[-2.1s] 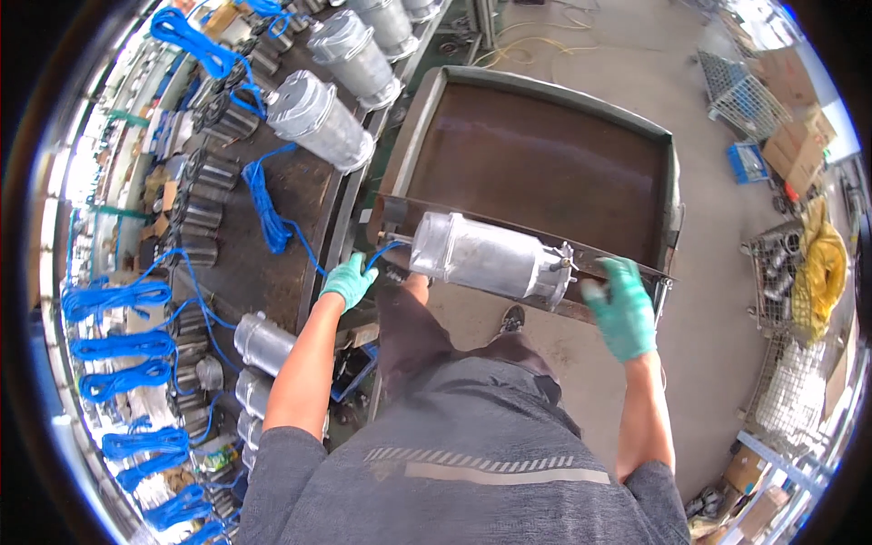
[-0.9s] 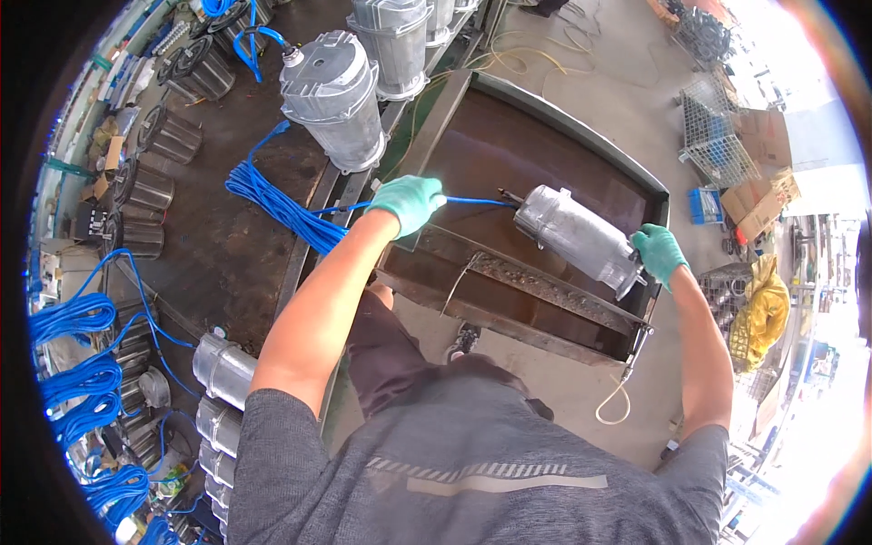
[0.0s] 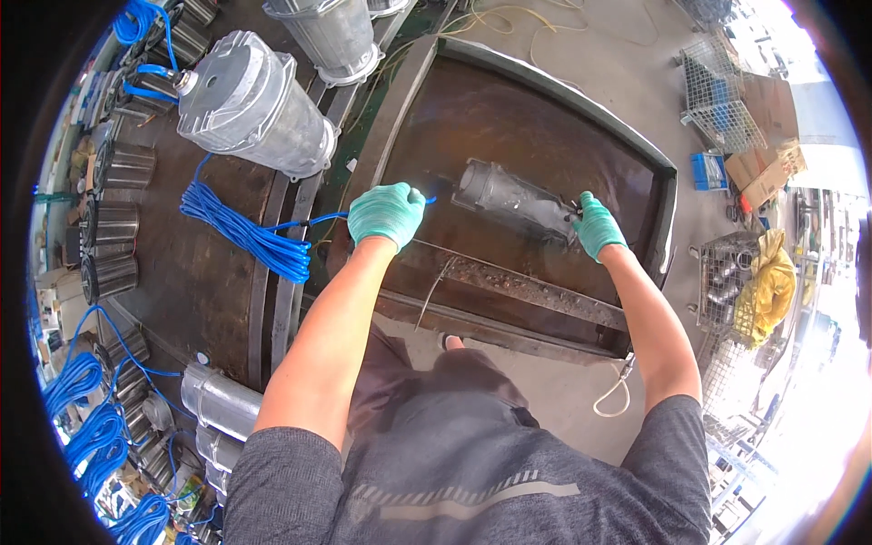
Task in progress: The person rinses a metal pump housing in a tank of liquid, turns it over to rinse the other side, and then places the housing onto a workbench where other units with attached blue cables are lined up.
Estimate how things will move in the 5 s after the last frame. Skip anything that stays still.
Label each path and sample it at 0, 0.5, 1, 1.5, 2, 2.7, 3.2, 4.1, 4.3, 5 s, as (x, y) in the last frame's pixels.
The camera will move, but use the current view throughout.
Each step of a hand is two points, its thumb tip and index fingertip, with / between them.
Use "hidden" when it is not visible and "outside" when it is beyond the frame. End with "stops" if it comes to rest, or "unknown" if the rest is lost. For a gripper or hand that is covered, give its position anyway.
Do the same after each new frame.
thin metal air valve stem: (572, 213) (572, 224) (572, 228) stops
left hand: (412, 190)/(402, 201) (409, 198)/(397, 206) (406, 198)/(394, 207) (406, 198)/(393, 206) (405, 198)/(392, 205) stops
right hand: (573, 219)/(583, 201) (575, 228)/(581, 221) (573, 235)/(581, 229) (575, 237)/(582, 233) (627, 265)/(629, 266) stops

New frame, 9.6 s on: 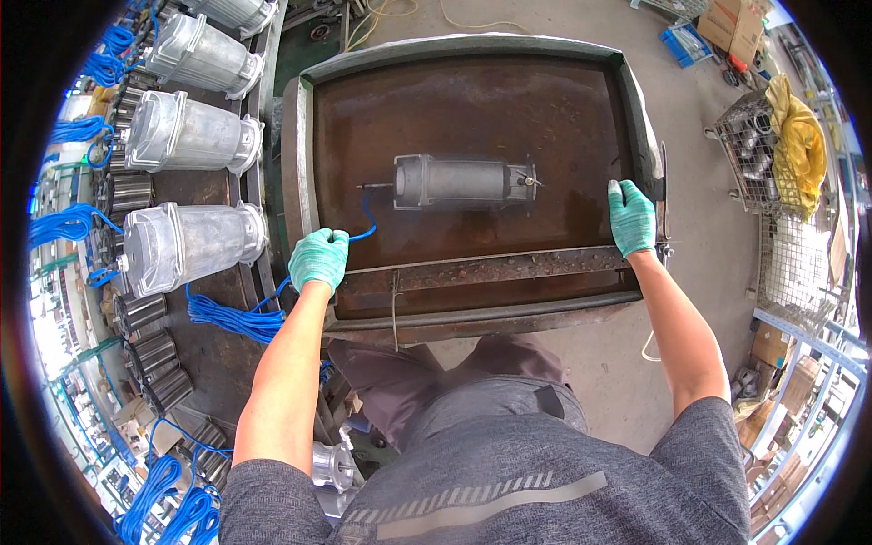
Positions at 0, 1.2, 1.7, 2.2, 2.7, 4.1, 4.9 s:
silver metal pump housing: (461, 183) (456, 180) (454, 182) (456, 180) (457, 181) (533, 213) (445, 332)
dark metal plug fitting: (375, 185) (369, 188) (368, 189) (369, 188) (370, 189) (375, 238) (337, 341)
thin metal air valve stem: (533, 181) hidden hidden hidden hidden (663, 227) (541, 304)
left hand: (338, 231)/(332, 244) (342, 228)/(342, 237) (342, 228)/(343, 236) (343, 227)/(343, 236) (342, 226)/(343, 235) (303, 227)/(294, 246) (233, 359)/(241, 375)
right hand: (612, 183)/(617, 194) (531, 175)/(551, 177) (533, 173)/(552, 177) (536, 175)/(550, 176) (534, 170)/(548, 170) (668, 142)/(678, 160) (556, 290)/(556, 294)

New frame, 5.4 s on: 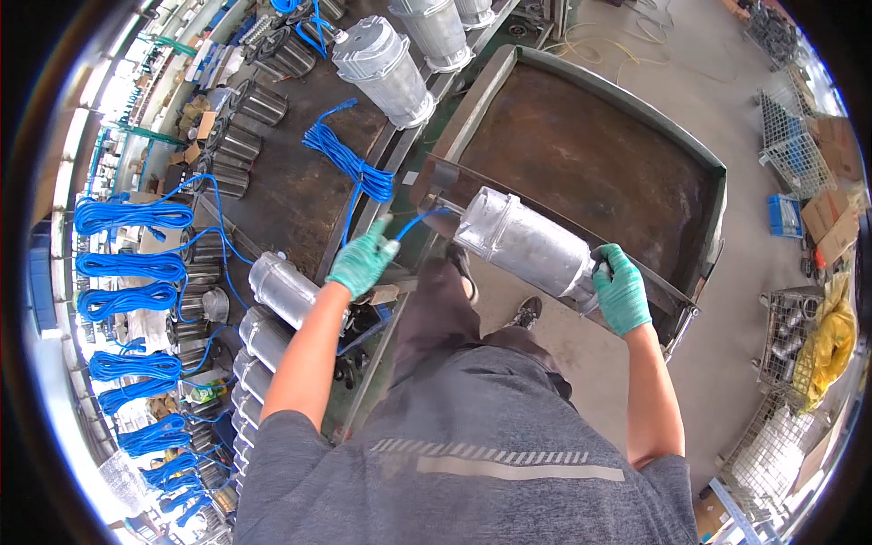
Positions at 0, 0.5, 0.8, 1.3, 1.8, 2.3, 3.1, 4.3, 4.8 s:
left hand: (391, 245)/(383, 220) (430, 229)/(422, 199) (448, 219)/(453, 204) (464, 205)/(457, 208) (446, 214)/(462, 202) (451, 216)/(462, 199) (457, 207)/(460, 200) (453, 204)/(458, 197) (448, 197)/(450, 207)

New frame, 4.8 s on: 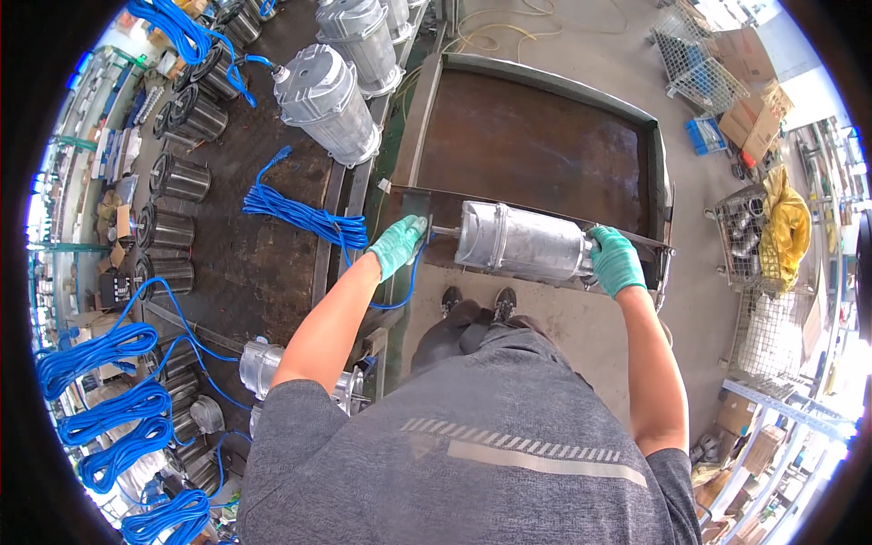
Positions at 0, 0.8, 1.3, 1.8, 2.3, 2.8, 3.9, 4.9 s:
dark metal plug fitting: (437, 230) (417, 208) stops
left hand: (424, 222)/(428, 232) (404, 198)/(402, 217) (472, 246)/(455, 232) (473, 245)/(457, 233) (471, 246)/(455, 234) stops
right hand: (594, 240)/(591, 234) (593, 240)/(589, 235) (598, 259)/(603, 245) (598, 269)/(599, 259) (588, 269)/(596, 245) (604, 263)/(614, 256) (603, 269)/(597, 252) (601, 255)/(603, 241)

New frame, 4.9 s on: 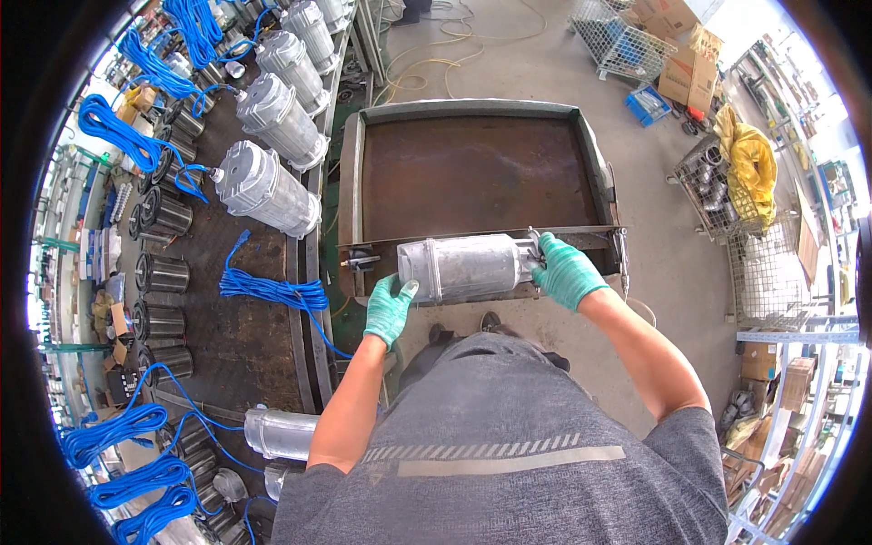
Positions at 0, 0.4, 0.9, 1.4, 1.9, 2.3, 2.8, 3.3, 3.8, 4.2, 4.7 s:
silver metal pump housing: (466, 268) (465, 268) (466, 268) (466, 268) (466, 268) (471, 265) (347, 354) (288, 383) (279, 388) stops
coiled blue power cable: (274, 290) (274, 290) (274, 290) (274, 287) (260, 291) (148, 335) (125, 309) (119, 413) (135, 404) (124, 365) (78, 319)
thin metal air valve stem: (535, 236) (535, 234) (638, 240) (623, 269) hidden hidden hidden hidden hidden hidden hidden
left hand: (417, 284)/(401, 275) (417, 283)/(401, 274) (379, 281)/(371, 275) (292, 274)/(302, 291) (263, 288)/(269, 301) (160, 357)/(147, 304) unknown
right hand: (541, 257)/(541, 243) (545, 263)/(537, 255) (641, 252)/(642, 255) (624, 280)/(627, 281) (552, 245)/(552, 249) (540, 243)/(533, 238) (475, 277)/(472, 285) (336, 369)/(343, 371) (370, 356)/(366, 352) (422, 285)/(423, 292) (448, 278)/(447, 285)

